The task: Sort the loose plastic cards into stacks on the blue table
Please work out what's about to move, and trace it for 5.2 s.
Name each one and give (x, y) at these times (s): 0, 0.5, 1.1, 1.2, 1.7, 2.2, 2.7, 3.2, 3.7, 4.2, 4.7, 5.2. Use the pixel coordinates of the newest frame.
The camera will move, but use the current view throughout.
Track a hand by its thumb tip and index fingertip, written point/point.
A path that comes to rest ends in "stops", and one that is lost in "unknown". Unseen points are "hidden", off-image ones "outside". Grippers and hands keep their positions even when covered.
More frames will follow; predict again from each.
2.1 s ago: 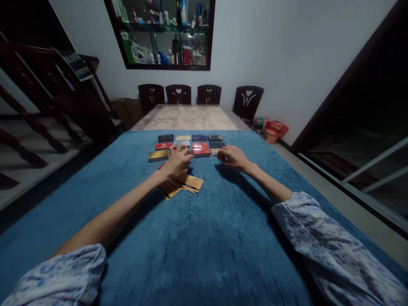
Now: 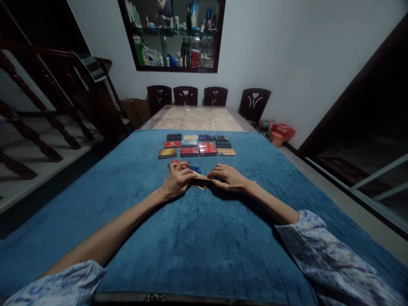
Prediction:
gold plastic card: (201, 178) (201, 174) (201, 173) (201, 173) (201, 174) (201, 174) (202, 174) (203, 175) (209, 172) (218, 166) (225, 159) (228, 153)
left hand: (191, 179)/(197, 177) (189, 175)/(195, 171) (191, 176)/(198, 168) (191, 177)/(199, 168) (193, 179)/(197, 167) (193, 182)/(197, 167) (195, 182)/(197, 170) (196, 182)/(199, 171) (202, 179)/(204, 170) (211, 172)/(213, 165) (218, 165)/(219, 157) (221, 158)/(221, 154)
right hand: (211, 181)/(206, 180) (211, 172)/(207, 173) (210, 173)/(205, 170) (211, 174)/(205, 169) (210, 180)/(204, 167) (209, 180)/(204, 169) (209, 182)/(205, 170) (211, 183)/(207, 172) (217, 179)/(213, 170) (226, 172)/(223, 164) (232, 165)/(228, 158) (234, 158)/(230, 152)

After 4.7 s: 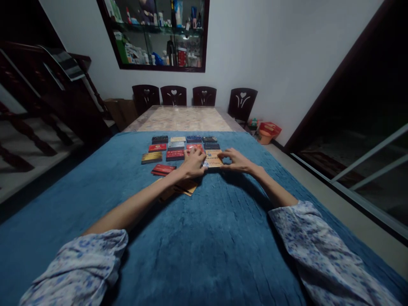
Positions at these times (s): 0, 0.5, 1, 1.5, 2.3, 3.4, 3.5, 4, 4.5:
gold plastic card: (213, 162) (216, 155) (216, 153) (215, 152) stops
left hand: (206, 168)/(207, 160) (209, 161)/(209, 156) (209, 157)/(209, 155) (207, 158)/(208, 155) (206, 158)/(207, 155) (182, 159)/(188, 161) (178, 161)/(183, 163) (155, 168)/(160, 170) (153, 172)/(161, 168)
right hand: (220, 167)/(216, 160) (222, 160)/(219, 154) (221, 158)/(218, 152) (221, 157)/(218, 152) (222, 156)/(219, 156) (220, 152)/(217, 153) (216, 152)/(213, 154) (196, 158)/(192, 160) (175, 167)/(171, 167)

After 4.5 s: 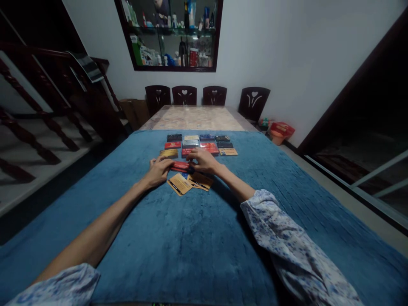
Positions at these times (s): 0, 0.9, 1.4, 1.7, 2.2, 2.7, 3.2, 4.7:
red plastic card: (180, 166) (178, 168) (178, 168) (177, 166) (177, 165) (177, 165) (177, 165) (188, 155)
left hand: (170, 167)/(176, 164) (170, 171)/(177, 167) (168, 170)/(174, 169) (169, 169)/(174, 163) (170, 170)/(175, 159) (171, 171)/(175, 159) (171, 171)/(175, 160) (181, 162)/(184, 154)
right hand: (191, 163)/(187, 163) (185, 172)/(184, 169) (188, 167)/(184, 168) (189, 164)/(182, 162) (190, 166)/(181, 159) (187, 171)/(181, 159) (187, 170)/(182, 159) (195, 162)/(195, 155)

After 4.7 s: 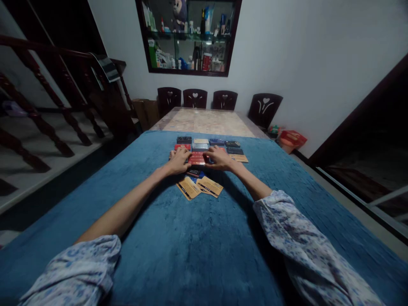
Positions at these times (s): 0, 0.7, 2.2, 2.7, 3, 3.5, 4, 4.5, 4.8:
left hand: (190, 165)/(193, 157) (194, 158)/(196, 153) (193, 159)/(195, 156) (191, 157)/(195, 151) (190, 161)/(195, 156) (197, 174)/(201, 173) (203, 182)/(206, 186) (207, 184)/(211, 185) (208, 187)/(211, 186)
right hand: (204, 166)/(204, 158) (207, 160)/(207, 156) (207, 161)/(206, 158) (207, 156)/(203, 149) (211, 158)/(206, 156) (217, 172)/(212, 171) (211, 196)/(212, 187) (216, 195)/(216, 185) (222, 192)/(220, 186)

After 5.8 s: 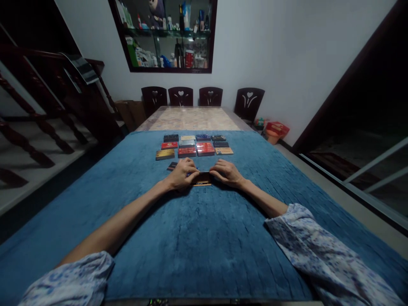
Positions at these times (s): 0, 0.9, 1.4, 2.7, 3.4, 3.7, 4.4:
gold plastic card: (203, 176) (204, 169) (204, 168) (203, 166) (210, 164) (215, 161) (225, 152)
left hand: (198, 173)/(199, 177) (195, 170)/(202, 165) (194, 170)/(201, 163) (196, 174)/(198, 169) (203, 170)/(204, 164) (208, 169)/(209, 163) (219, 159)/(218, 154)
right hand: (210, 172)/(208, 174) (213, 168)/(209, 164) (213, 173)/(206, 162) (209, 173)/(205, 162) (217, 172)/(212, 161) (222, 169)/(217, 159) (233, 159)/(226, 151)

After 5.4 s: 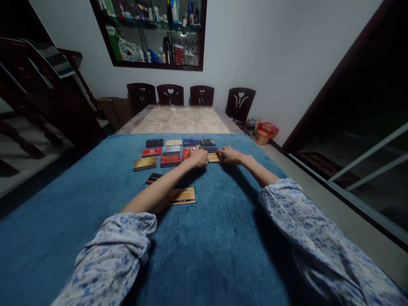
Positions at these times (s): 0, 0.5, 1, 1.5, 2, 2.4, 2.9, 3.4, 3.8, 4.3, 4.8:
gold plastic card: (158, 207) (158, 207) (158, 207) (158, 207) (158, 207) (158, 207) (158, 207) (155, 206) (154, 206) (150, 203) (148, 203)
left hand: (206, 163)/(206, 160) (205, 163)/(206, 161) (205, 163)/(205, 160) (206, 162)/(206, 159) (198, 158)/(199, 159) (182, 165)/(187, 166) (160, 179)/(164, 182) (148, 202)/(159, 196) (149, 207)/(162, 197) (149, 205)/(155, 201) (144, 208)/(150, 203)
right hand: (220, 161)/(217, 156) (220, 161)/(217, 158) (221, 161)/(218, 159) (221, 163)/(217, 158) (224, 158)/(221, 156) (217, 160)/(214, 161) (191, 171)/(189, 174) (169, 187)/(168, 189) (162, 199)/(165, 196) (157, 215)/(162, 198) (160, 210)/(163, 200)

